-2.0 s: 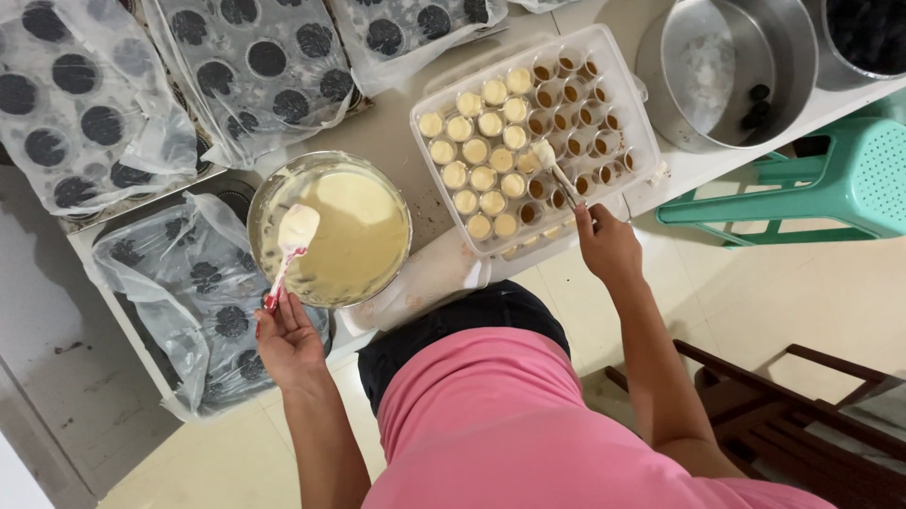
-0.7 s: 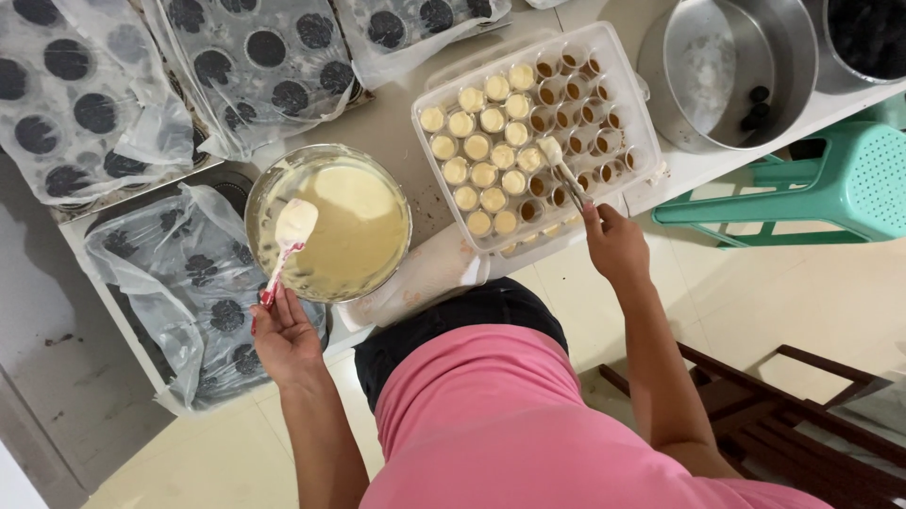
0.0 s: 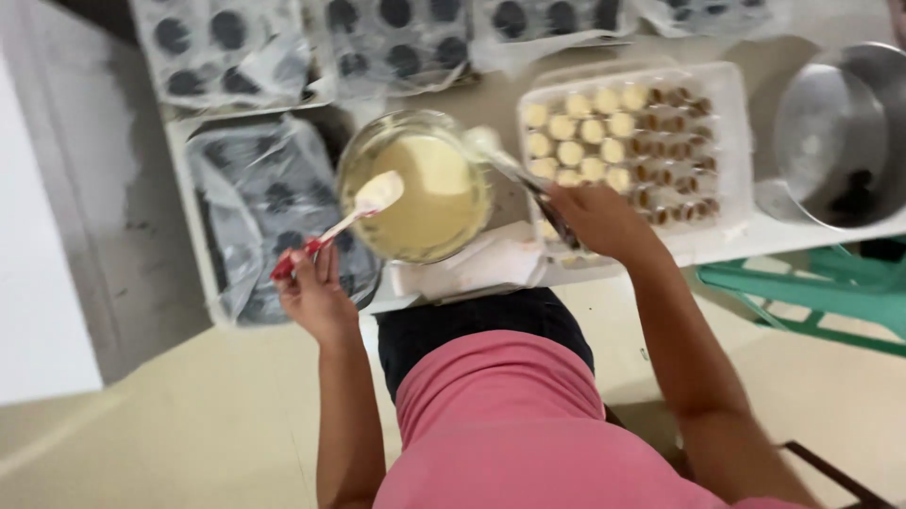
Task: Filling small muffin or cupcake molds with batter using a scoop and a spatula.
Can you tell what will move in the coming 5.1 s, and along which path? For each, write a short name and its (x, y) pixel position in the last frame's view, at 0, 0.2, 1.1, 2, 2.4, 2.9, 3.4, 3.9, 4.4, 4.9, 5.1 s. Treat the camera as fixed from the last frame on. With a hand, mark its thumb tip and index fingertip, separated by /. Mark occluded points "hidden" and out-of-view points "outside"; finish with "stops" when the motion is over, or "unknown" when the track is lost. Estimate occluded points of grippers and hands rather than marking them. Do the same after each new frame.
red-handled white spatula: (348, 221) (326, 227) (380, 238) (377, 210) (388, 205) (389, 206) (399, 201) (402, 204) (404, 205) (373, 205) (365, 197)
metal batter scoop: (521, 175) (440, 194) (496, 193) (474, 231) (477, 235) (496, 238) (491, 234) (487, 207) (495, 223) (547, 240) (625, 270)
left hand: (296, 258)/(294, 256) (289, 256)/(280, 250) (361, 252)/(357, 244) (337, 237)/(336, 229) (338, 243)/(343, 238) (335, 244)/(346, 238) (347, 239)/(354, 236) (349, 246)/(360, 240) (349, 243)/(359, 240) (325, 249)/(338, 241) (319, 243)/(334, 233)
right hand: (553, 187)/(560, 223) (451, 191)/(480, 201) (520, 178)/(519, 229) (497, 226)/(487, 275) (499, 230)/(489, 278) (519, 233)/(506, 277) (513, 231)/(503, 273) (513, 211)/(488, 248) (518, 222)/(498, 265) (573, 246)/(542, 285) (653, 279)/(611, 304)

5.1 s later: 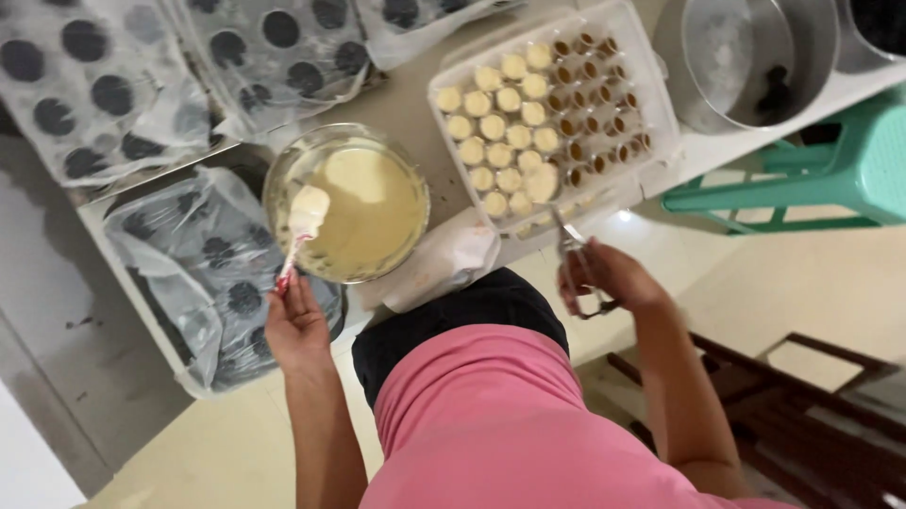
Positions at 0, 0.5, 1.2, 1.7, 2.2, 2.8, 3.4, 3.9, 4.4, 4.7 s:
metal batter scoop: (566, 236) (586, 232) (580, 224) stops
right hand: (594, 238)/(564, 272) (607, 244)/(595, 270) (599, 247)/(605, 265) (599, 248)/(607, 265) (599, 247)/(610, 264) (600, 247)/(612, 265) (598, 247)/(612, 262) (595, 246)/(613, 258) stops

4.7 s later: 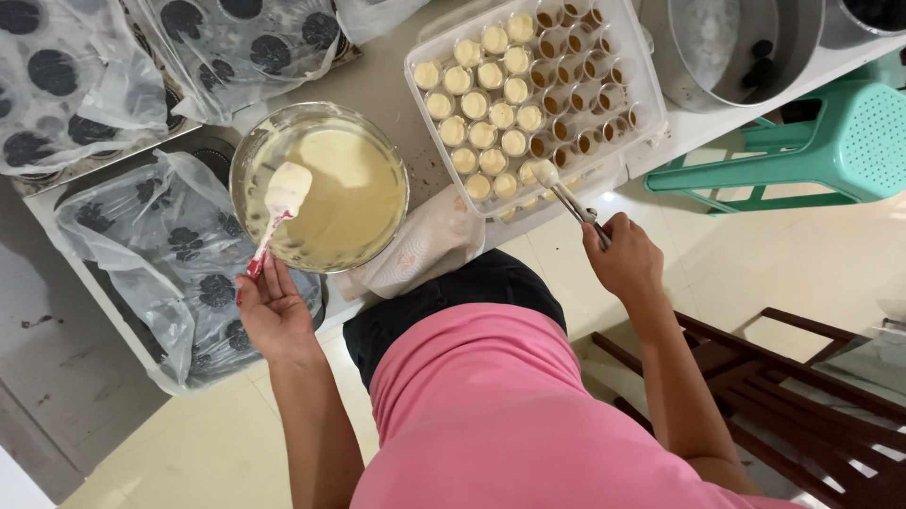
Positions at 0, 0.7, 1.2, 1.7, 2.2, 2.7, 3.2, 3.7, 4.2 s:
metal batter scoop: (575, 205) (568, 203) (566, 200) (564, 199) (567, 195) (566, 191) (561, 195) stops
right hand: (587, 228)/(610, 234) (585, 224)/(601, 227) (582, 221)/(593, 226) (582, 221)/(596, 231) (585, 218)/(594, 224) (581, 215)/(585, 229) (574, 216)/(578, 230) (574, 216)/(580, 225) (567, 214)/(572, 222)

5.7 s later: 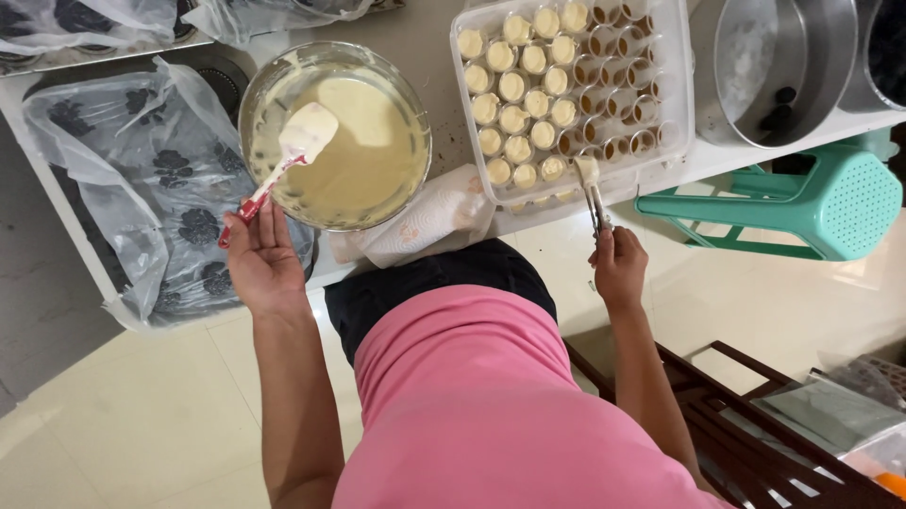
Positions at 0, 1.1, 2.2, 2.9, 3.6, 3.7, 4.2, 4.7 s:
red-handled white spatula: (283, 167) (289, 166) (291, 167) (257, 204) (265, 198) (272, 201) (352, 174) (346, 179)
metal batter scoop: (596, 205) (583, 206) (595, 216) (387, 147) (397, 166) (406, 164) (429, 176) (436, 193)
left hand: (223, 222)/(242, 210) (226, 221)/(242, 209) (229, 220)/(244, 208) (241, 223)/(235, 214) (244, 219)/(237, 207) (248, 228)/(243, 217) (352, 198)/(344, 181) (345, 202)/(336, 186)
right hand: (605, 229)/(597, 243) (593, 228)/(595, 239) (608, 231)/(586, 242) (395, 150)/(440, 153) (390, 147)/(421, 185) (410, 143)/(437, 187) (447, 164)/(454, 214) (450, 182)/(461, 234)

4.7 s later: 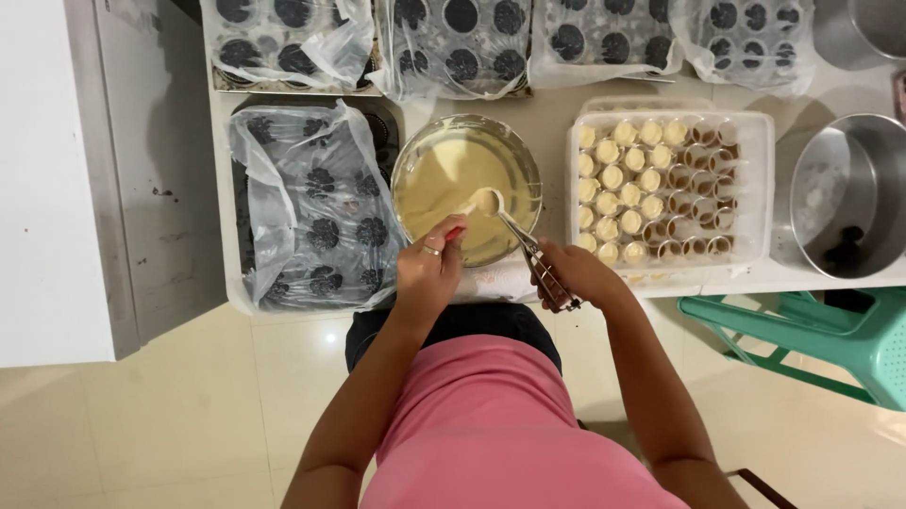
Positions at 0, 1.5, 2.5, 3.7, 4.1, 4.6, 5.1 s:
red-handled white spatula: (466, 215) (422, 208) (407, 197) stops
metal batter scoop: (527, 243) (557, 264) (675, 272) stops
left hand: (458, 233)/(458, 219) (364, 230)/(375, 230) (352, 224)/(366, 219) stops
right hand: (542, 236)/(539, 284) (577, 267)/(547, 305) (679, 298)/(679, 325) stops

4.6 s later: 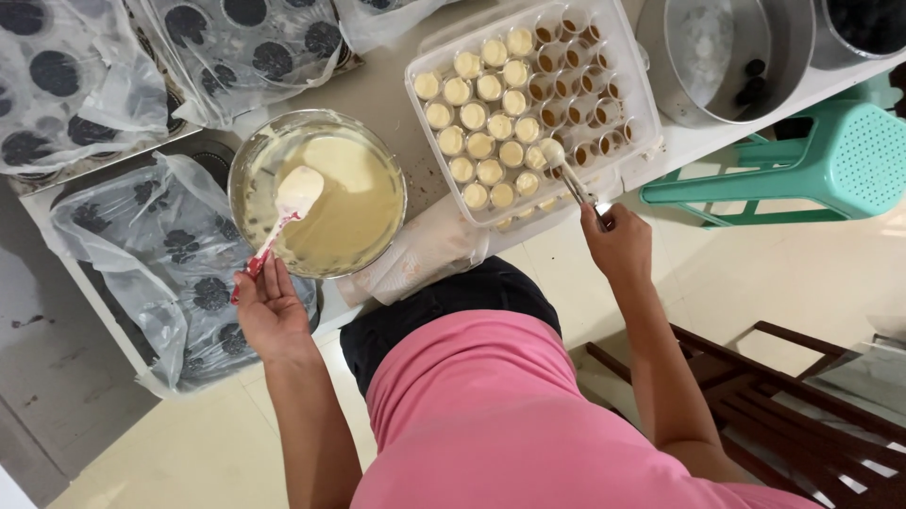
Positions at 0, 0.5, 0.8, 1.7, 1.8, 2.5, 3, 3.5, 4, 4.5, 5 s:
red-handled white spatula: (282, 223) (281, 224) (280, 227) (280, 226) (279, 226) (279, 228) (281, 231) (272, 238) (228, 256) (226, 260) (274, 249)
metal batter scoop: (575, 184) (573, 180) (572, 184) (564, 188) (569, 188) (568, 190) (579, 192) (575, 201) (351, 201) (371, 219) (406, 191)
left hand: (233, 278)/(251, 267) (232, 279)/(247, 269) (229, 281)/(245, 270) (228, 280)/(243, 268) (228, 280)/(243, 268) (226, 283)/(242, 271) (228, 284)/(242, 274) (227, 289)/(238, 280) (179, 313)/(190, 305) (179, 314)/(184, 306) (214, 283)/(220, 278)
right hand: (583, 209)/(603, 232) (581, 205)/(601, 231) (585, 209)/(601, 231) (577, 210)/(593, 227) (578, 213)/(589, 228) (574, 217)/(584, 230) (591, 209)/(582, 231) (597, 206)/(560, 243) (370, 201)/(393, 206) (359, 211)/(383, 219) (418, 180)/(442, 228)

